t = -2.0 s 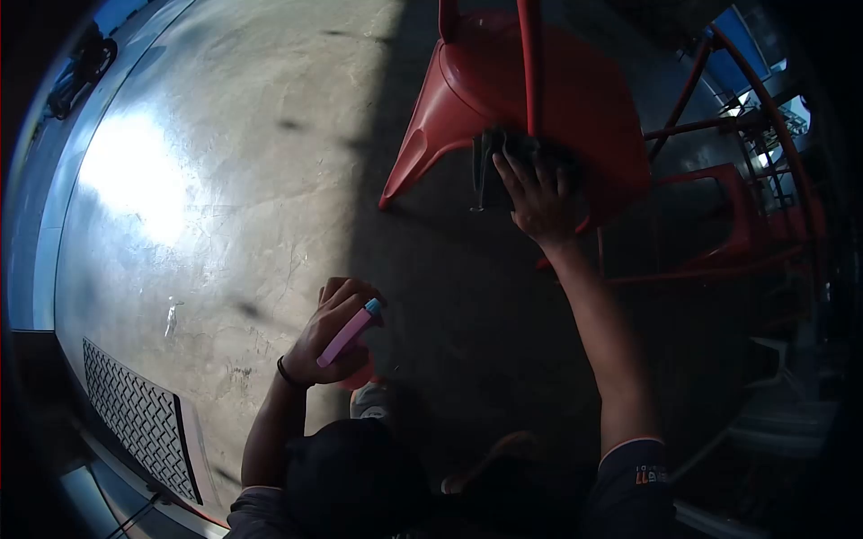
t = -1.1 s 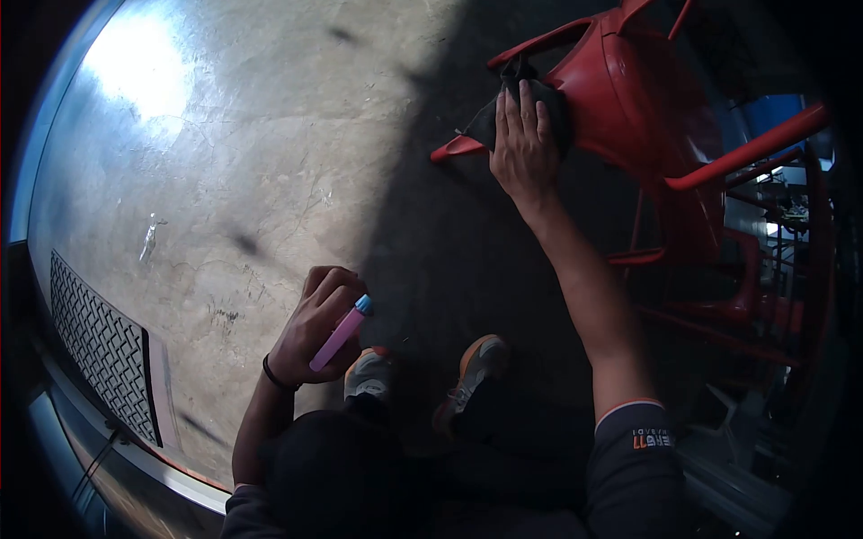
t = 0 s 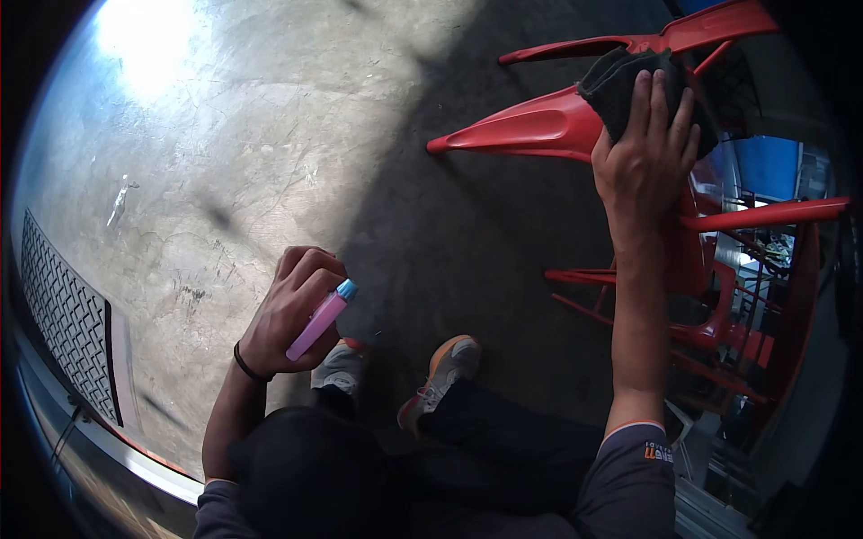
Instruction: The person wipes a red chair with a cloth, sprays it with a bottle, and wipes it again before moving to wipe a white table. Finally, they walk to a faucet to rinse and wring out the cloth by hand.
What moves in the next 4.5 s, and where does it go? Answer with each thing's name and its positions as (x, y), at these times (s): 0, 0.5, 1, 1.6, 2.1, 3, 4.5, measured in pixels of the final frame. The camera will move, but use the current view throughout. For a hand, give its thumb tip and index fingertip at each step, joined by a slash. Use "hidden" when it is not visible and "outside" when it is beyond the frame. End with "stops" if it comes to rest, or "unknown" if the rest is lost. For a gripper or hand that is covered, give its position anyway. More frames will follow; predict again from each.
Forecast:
pink spray bottle: (321, 327) (322, 325) (297, 334) (357, 322) (362, 318) (293, 332) (332, 324)
dark grey cloth: (645, 97) (539, 127) (453, 142) (617, 114) (663, 129) (453, 140) (640, 217)
left hand: (338, 322)/(343, 293) (331, 323)/(345, 290) (306, 332)/(317, 295) (371, 321)/(386, 291) (378, 324)/(384, 294) (303, 324)/(314, 292) (352, 325)/(350, 294)
right hand: (612, 116)/(641, 75) (527, 150)/(529, 110) (446, 160)/(445, 129) (599, 134)/(610, 93) (644, 135)/(672, 98) (445, 157)/(447, 127) (627, 245)/(630, 213)

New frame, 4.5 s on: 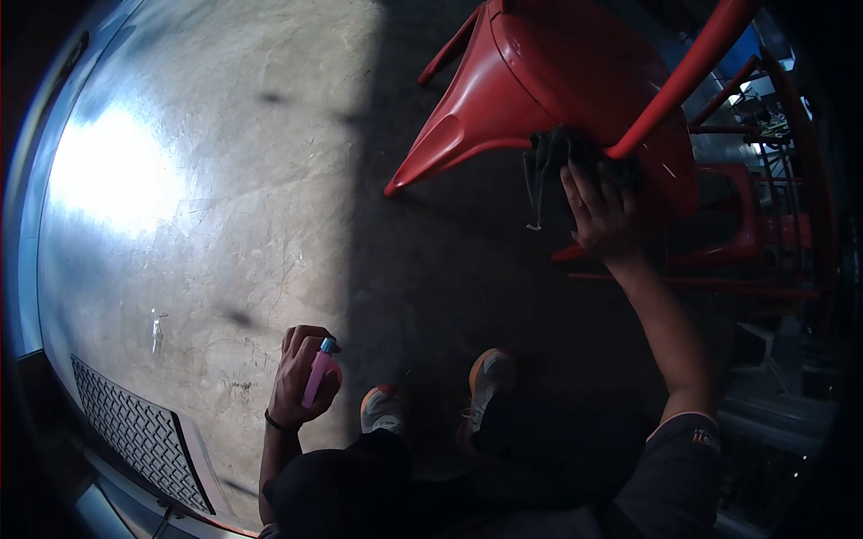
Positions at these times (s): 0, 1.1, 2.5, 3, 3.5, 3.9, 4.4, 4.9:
pink spray bottle: (324, 377) (305, 388) hidden hidden hidden hidden hidden hidden
dark grey cloth: (577, 168) (402, 182) hidden hidden hidden hidden hidden hidden
left hand: (340, 374)/(332, 350) (316, 381)/(311, 360) unknown
right hand: (580, 203)/(562, 170) (399, 202)/(380, 180) unknown

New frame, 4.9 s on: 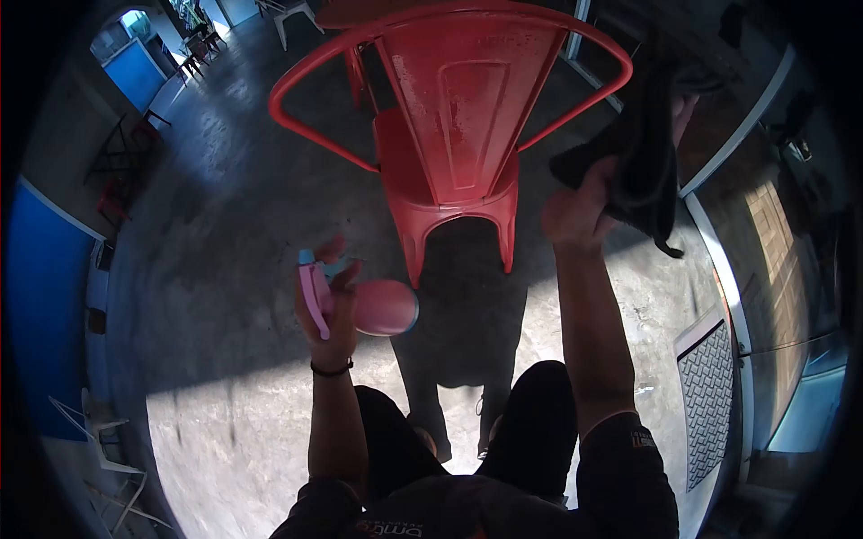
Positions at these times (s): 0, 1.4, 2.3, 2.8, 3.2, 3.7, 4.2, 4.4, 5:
pink spray bottle: (359, 302) (294, 165) (298, 165) (297, 170) (296, 175) (300, 163) (255, 210) (246, 203) (251, 163)
dark grey cloth: (631, 155) (453, 205) (476, 103) (467, 209) (416, 195) (408, 191) (401, 187) stops
left hand: (346, 288)/(328, 250) (261, 133)/(271, 125) (268, 136)/(277, 107) (258, 142)/(269, 123) (278, 133)/(273, 86) (285, 141)/(290, 128) (262, 201)/(268, 163) (251, 193)/(260, 170) (259, 157)/(264, 140)
right hand: (577, 165)/(651, 96) (423, 222)/(440, 190) (424, 132)/(447, 82) (440, 226)/(443, 200) (407, 212)/(401, 188) (361, 195)/(364, 168) (396, 210)/(381, 183) (395, 211)/(382, 182) (387, 206)/(387, 176)

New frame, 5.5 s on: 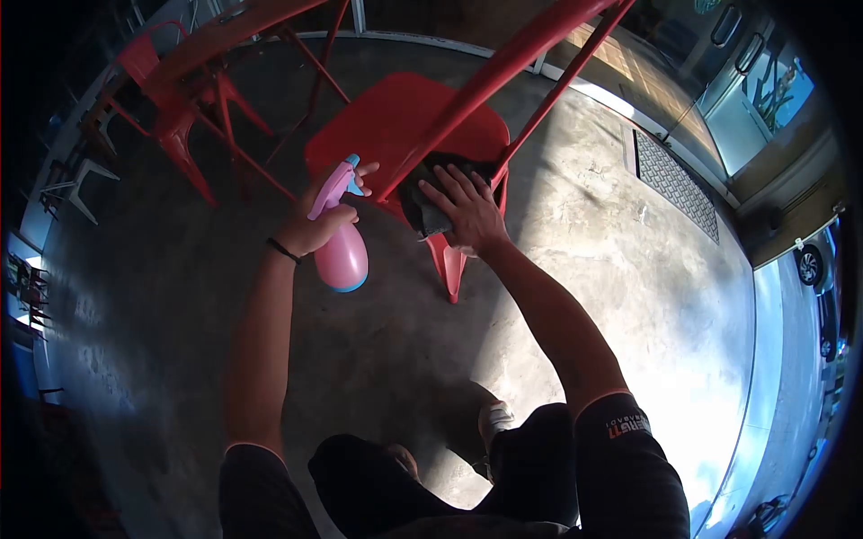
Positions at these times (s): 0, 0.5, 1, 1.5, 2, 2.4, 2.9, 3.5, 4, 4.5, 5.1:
pink spray bottle: (338, 233) (371, 254) (376, 258) (373, 262) (375, 264) (380, 262) (383, 259) (390, 261) stops
dark grey cloth: (442, 193) (422, 191) (453, 232) (451, 279) (449, 284) (445, 230) (439, 180) (454, 259) (450, 291) (460, 310) (466, 212)
left hand: (347, 213)/(362, 178) (375, 226)/(384, 198) (373, 233)/(385, 203) (371, 228)/(380, 193) (369, 228)/(380, 203) (379, 230)/(384, 189) (382, 230)/(386, 199) (383, 233)/(389, 200) (380, 232)/(390, 198) (386, 230)/(387, 187) (388, 231)/(388, 194)
right hand: (434, 227)/(424, 184) (399, 222)/(394, 183) (435, 256)/(434, 232) (447, 297)/(435, 283) (445, 306)/(435, 284) (427, 253)/(427, 226) (425, 201)/(428, 167) (448, 276)/(442, 257) (454, 308)/(445, 294) (460, 331)/(462, 304) (447, 231)/(477, 201)

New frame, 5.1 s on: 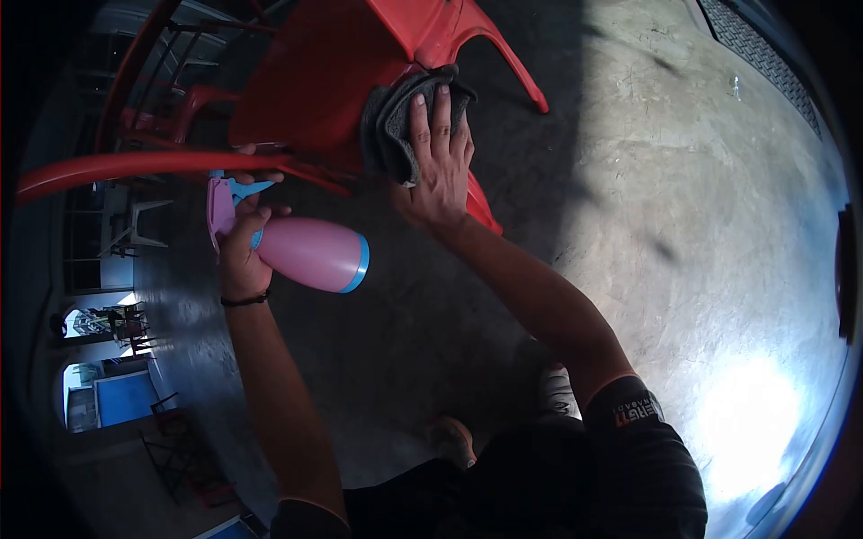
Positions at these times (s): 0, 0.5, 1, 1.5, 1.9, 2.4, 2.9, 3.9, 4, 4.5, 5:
pink spray bottle: (290, 245) (287, 244) (269, 257) (290, 368) (284, 372) (284, 377) (294, 380) (285, 381) (288, 381) (298, 383) (299, 376)
dark grey cloth: (411, 121) (484, 15) (415, 168) (348, 169) (273, 172) (278, 180) (418, 191) (274, 180) (287, 183) (435, 186) (303, 181)
left hand: (260, 213)/(246, 165) (262, 212)/(247, 166) (250, 232)/(239, 189) (299, 372)/(293, 333) (294, 369)/(284, 341) (292, 374)/(286, 356) (302, 381)/(298, 356) (294, 379)/(287, 362) (296, 378)/(290, 362) (310, 382)/(303, 357) (311, 377)/(304, 357)
right hand: (392, 161)/(421, 97) (457, 17)/(461, 16) (413, 208)/(375, 168) (363, 194)/(330, 177) (288, 187)/(258, 174) (296, 192)/(262, 178) (433, 203)/(401, 183) (291, 191)/(253, 179) (306, 195)/(270, 179) (446, 202)/(418, 180) (318, 188)/(279, 173)

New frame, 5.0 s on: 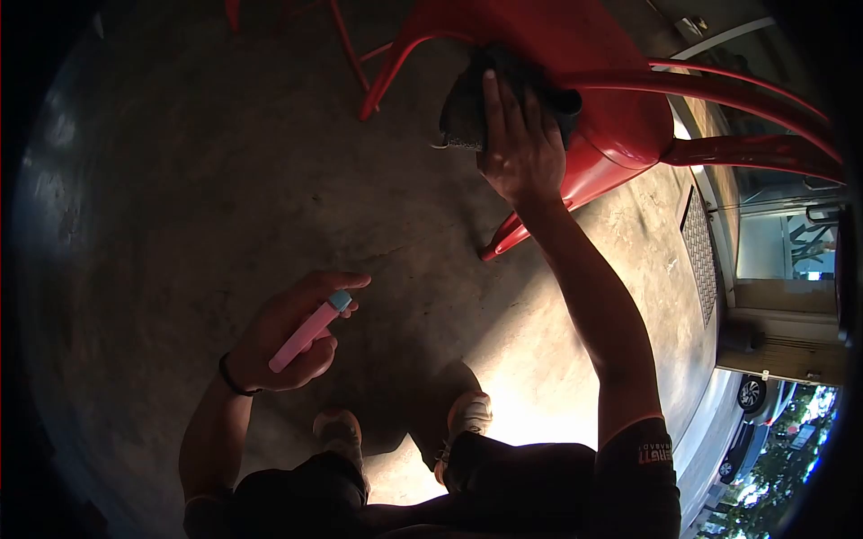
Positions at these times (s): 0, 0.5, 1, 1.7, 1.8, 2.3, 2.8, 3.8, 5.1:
pink spray bottle: (310, 336) (253, 307) (261, 328) (334, 358) (339, 355) (332, 355) (298, 350) (242, 325) (296, 430)
dark grey cloth: (504, 108) (407, 49) (469, 69) (543, 198) (552, 181) (565, 149) (525, 122) (390, 78) (514, 277)
left hand: (330, 343)/(352, 311) (274, 308)/(283, 277) (284, 326)/(293, 299) (353, 364)/(384, 309) (355, 360)/(386, 305) (347, 357)/(373, 308) (321, 355)/(344, 305) (257, 326)/(264, 287) (321, 419)/(346, 360)
right hand: (499, 126)/(495, 73) (399, 71)/(384, 36) (458, 94)/(457, 42) (530, 221)/(537, 186) (537, 201)/(543, 162) (553, 171)/(550, 125) (515, 144)/(510, 104) (394, 90)/(378, 65) (545, 260)/(501, 250)

